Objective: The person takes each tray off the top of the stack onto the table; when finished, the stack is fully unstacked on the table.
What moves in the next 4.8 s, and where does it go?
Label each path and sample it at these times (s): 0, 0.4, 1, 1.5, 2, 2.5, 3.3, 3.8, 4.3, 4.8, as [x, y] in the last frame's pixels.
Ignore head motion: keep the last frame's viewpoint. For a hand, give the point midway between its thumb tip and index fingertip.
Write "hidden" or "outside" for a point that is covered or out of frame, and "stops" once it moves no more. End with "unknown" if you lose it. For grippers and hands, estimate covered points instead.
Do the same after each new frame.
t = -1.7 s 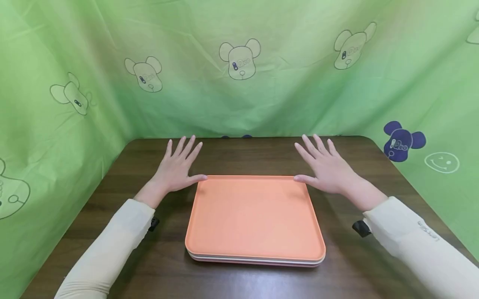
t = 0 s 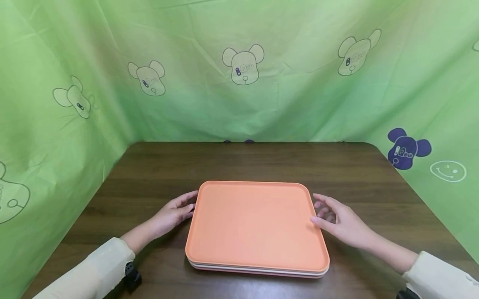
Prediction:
orange tray: [256, 222] [256, 222] [256, 222] [256, 222] [259, 219] [263, 217] [266, 211] [266, 190] [264, 170] [261, 158]
right hand: [324, 207] [322, 213] [322, 212] [323, 213] [327, 207] [328, 200] [327, 189] [329, 178] [326, 162] [320, 153]

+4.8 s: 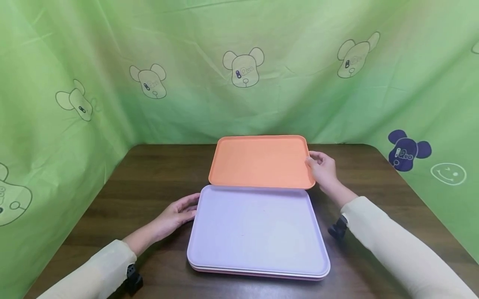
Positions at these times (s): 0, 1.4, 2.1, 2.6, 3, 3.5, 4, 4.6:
right hand: [320, 155] [312, 158] [308, 165] [307, 168] [309, 166] [314, 165] [316, 169] [319, 186]

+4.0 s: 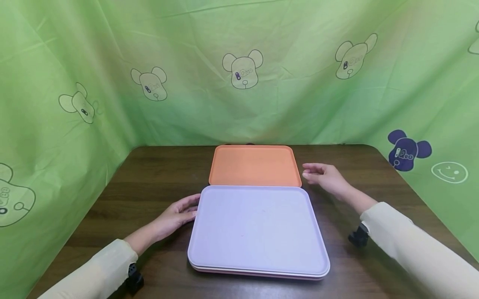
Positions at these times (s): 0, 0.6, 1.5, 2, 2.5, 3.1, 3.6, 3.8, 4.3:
lavender tray: [257, 228] [257, 228] [257, 228] [257, 228] [257, 227] [260, 224] [264, 222] [266, 221] [269, 219]
right hand: [316, 170] [319, 185] [319, 204] [320, 206] [321, 205] [325, 200] [327, 199] [329, 197] [331, 194]

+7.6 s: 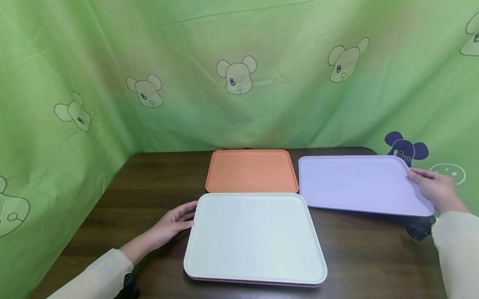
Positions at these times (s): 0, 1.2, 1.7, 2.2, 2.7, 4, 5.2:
lavender tray: hidden hidden [351, 183] [350, 183] [349, 182] [340, 171] [338, 168]

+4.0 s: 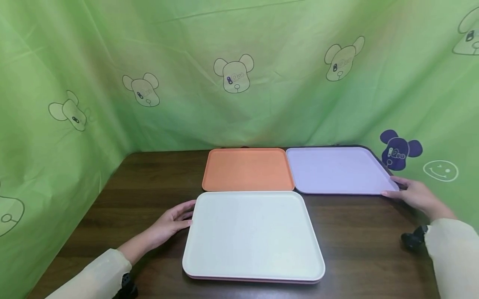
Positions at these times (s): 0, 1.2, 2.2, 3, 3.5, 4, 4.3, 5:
white tray: [252, 233] [252, 233] [252, 233] [252, 233] [252, 233] [252, 231] [253, 229] [261, 224]
right hand: [399, 183] [397, 178] [345, 185] [315, 207] [316, 215] [316, 213] [317, 211] [324, 201]

